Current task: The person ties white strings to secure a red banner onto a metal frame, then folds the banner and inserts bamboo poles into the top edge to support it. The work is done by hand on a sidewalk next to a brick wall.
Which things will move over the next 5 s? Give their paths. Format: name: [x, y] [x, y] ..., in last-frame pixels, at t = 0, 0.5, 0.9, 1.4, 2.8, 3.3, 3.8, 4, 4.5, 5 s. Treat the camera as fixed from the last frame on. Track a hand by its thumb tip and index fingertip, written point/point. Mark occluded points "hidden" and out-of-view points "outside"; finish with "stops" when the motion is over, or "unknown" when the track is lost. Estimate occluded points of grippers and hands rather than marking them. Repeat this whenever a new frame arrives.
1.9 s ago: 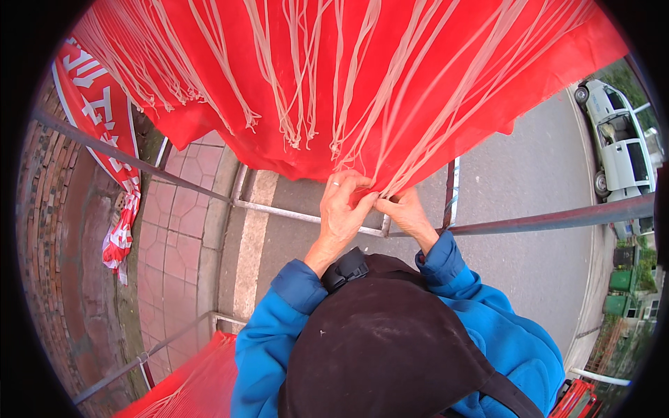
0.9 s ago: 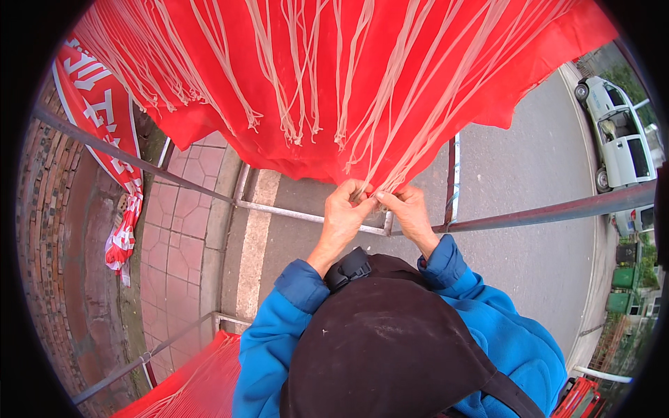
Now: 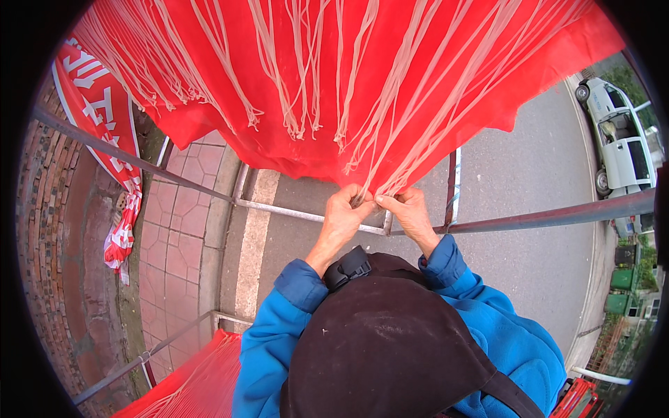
bunch of white strings: [425, 131] [435, 131] [450, 126] [435, 140] [428, 143] [441, 135] [423, 147] stops
left hand: [374, 202]/[369, 203] [348, 197]/[344, 194] [296, 199]/[289, 191] [353, 207]/[348, 190] [352, 205]/[350, 204] [299, 203]/[292, 190] [383, 205]/[382, 199] [384, 203]/[383, 200] [385, 204]/[384, 200] [384, 209]/[382, 205]
right hand: [379, 197]/[376, 188] [394, 190]/[391, 189] [417, 183]/[415, 185] [388, 207]/[381, 206] [383, 211]/[377, 204] [412, 199]/[409, 194] [380, 218]/[375, 213] [381, 216]/[376, 211] [380, 219]/[377, 218] [389, 210]/[385, 194]

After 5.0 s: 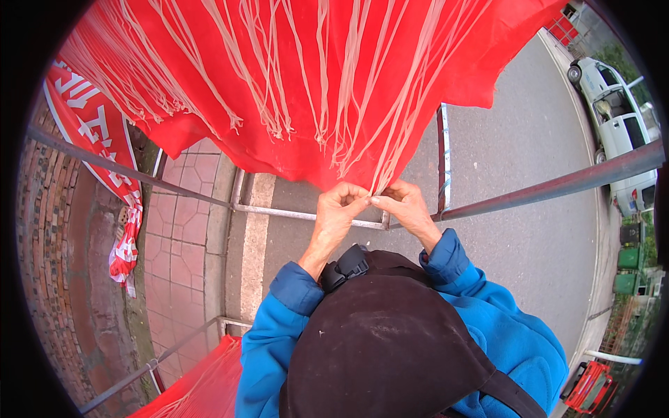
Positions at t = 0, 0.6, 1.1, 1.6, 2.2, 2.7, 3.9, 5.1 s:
bunch of white strings: [400, 131] [398, 132] [395, 130] [383, 121] [385, 112] [413, 116] [360, 126] [363, 126]
left hand: [368, 199]/[366, 196] [366, 199]/[364, 198] [369, 198]/[367, 198] [376, 193]/[375, 192] [373, 191]/[371, 189] [312, 197]/[311, 197] [380, 216]/[376, 217] [383, 217]/[380, 216]
right hand: [374, 201]/[369, 185] [372, 197]/[369, 184] [375, 196]/[370, 185] [380, 190]/[375, 180] [385, 188]/[384, 184] [406, 186]/[406, 187] [390, 213]/[387, 214] [387, 214]/[381, 210]

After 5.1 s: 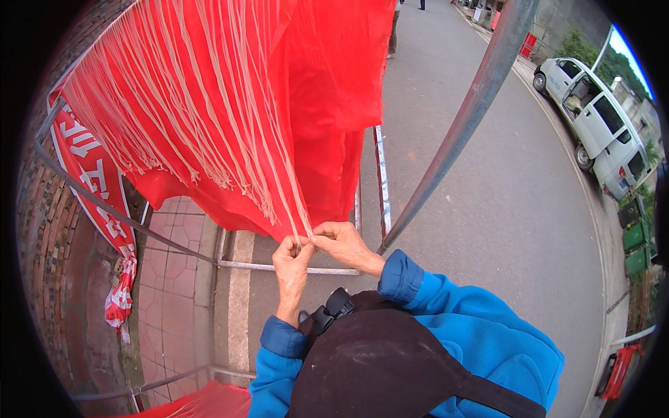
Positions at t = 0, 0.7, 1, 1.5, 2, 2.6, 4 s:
bunch of white strings: [282, 167] [290, 147] [299, 140] [279, 171] [277, 175] [281, 173] [303, 140]
left hand: [312, 244]/[309, 242] [275, 243]/[274, 238] [234, 243]/[232, 239] [291, 246]/[293, 237] [287, 244]/[286, 242] [281, 245]/[280, 240] [251, 246]/[248, 245]
right hand: [312, 239]/[309, 238] [336, 222]/[334, 222] [341, 222]/[338, 222] [302, 246]/[302, 242] [299, 246]/[301, 248] [318, 244]/[316, 245] [366, 214]/[365, 212]

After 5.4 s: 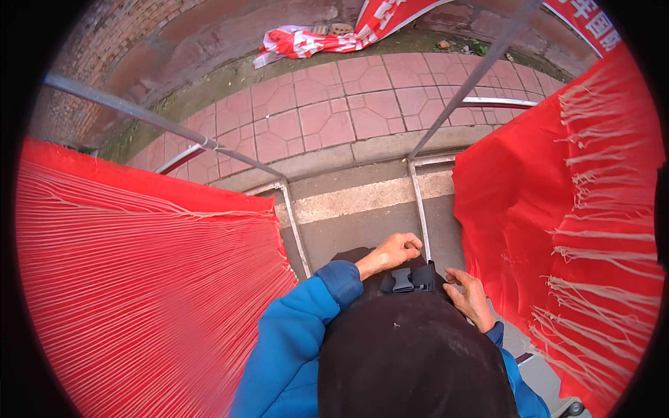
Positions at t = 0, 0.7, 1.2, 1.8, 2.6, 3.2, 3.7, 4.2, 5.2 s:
left hand: [417, 253]/[419, 247] [380, 151]/[380, 150] [355, 105]/[354, 107] [330, 62]/[332, 62] [372, 24]/[374, 28] [401, 17]/[403, 22] [467, 40]/[467, 46] [507, 57]/[507, 61] [583, 90]/[585, 97]
right hand: [447, 287]/[450, 270] [405, 135]/[399, 125] [420, 102]/[420, 98] [373, 55]/[376, 54] [404, 31]/[411, 35] [438, 24]/[444, 32] [533, 68]/[534, 72] [586, 98]/[597, 110] [597, 120]/[591, 120]

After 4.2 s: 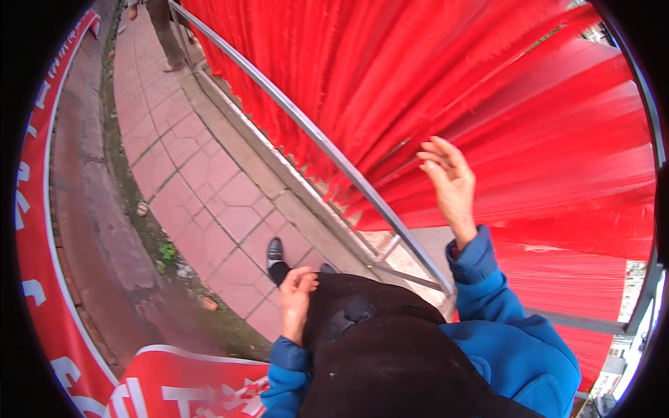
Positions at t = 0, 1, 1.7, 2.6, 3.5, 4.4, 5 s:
red fabric sheet: [465, 89] [465, 89] [475, 84] [437, 94] [465, 97] [466, 102] [443, 99]
left hand: [310, 274]/[310, 268] [362, 144]/[365, 135] [451, 49]/[443, 34] [433, 47]/[417, 55] [460, 52]/[442, 44] [453, 66]/[443, 57] [428, 62]/[419, 56]
right hand: [426, 163]/[432, 137] [430, 130]/[428, 140] [439, 109]/[434, 112] [458, 71]/[485, 57] [432, 89]/[452, 73] [432, 110]/[458, 86] [431, 124]/[460, 96]

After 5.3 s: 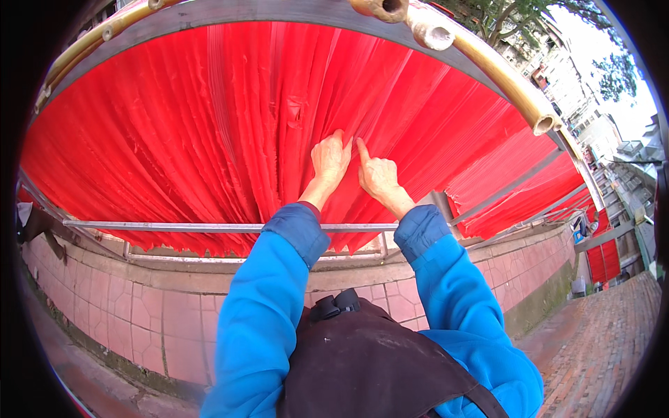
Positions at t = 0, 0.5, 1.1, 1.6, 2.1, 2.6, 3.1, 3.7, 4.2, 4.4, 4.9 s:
red fabric sheet: [345, 123] [333, 127] [325, 134] [322, 134] [332, 143] [340, 142] [328, 138] [335, 139] [329, 141] [331, 138] [340, 155]
left hand: [350, 138]/[339, 136] [350, 145]/[332, 135] [343, 146]/[325, 140] [332, 149]/[317, 143] [342, 156]/[325, 150] [346, 153]/[333, 150] [334, 153]/[326, 153] [337, 158]/[331, 159] [331, 157]/[323, 160] [334, 157]/[325, 160] [379, 149]/[381, 129]
right hand: [363, 168]/[364, 137] [346, 169]/[347, 166] [336, 175]/[336, 152] [350, 183]/[349, 152] [344, 187]/[340, 166] [353, 185]/[352, 156] [358, 186]/[363, 157] [362, 141]/[365, 116] [354, 128]/[355, 101] [358, 134]/[360, 109] [349, 159]/[345, 140]

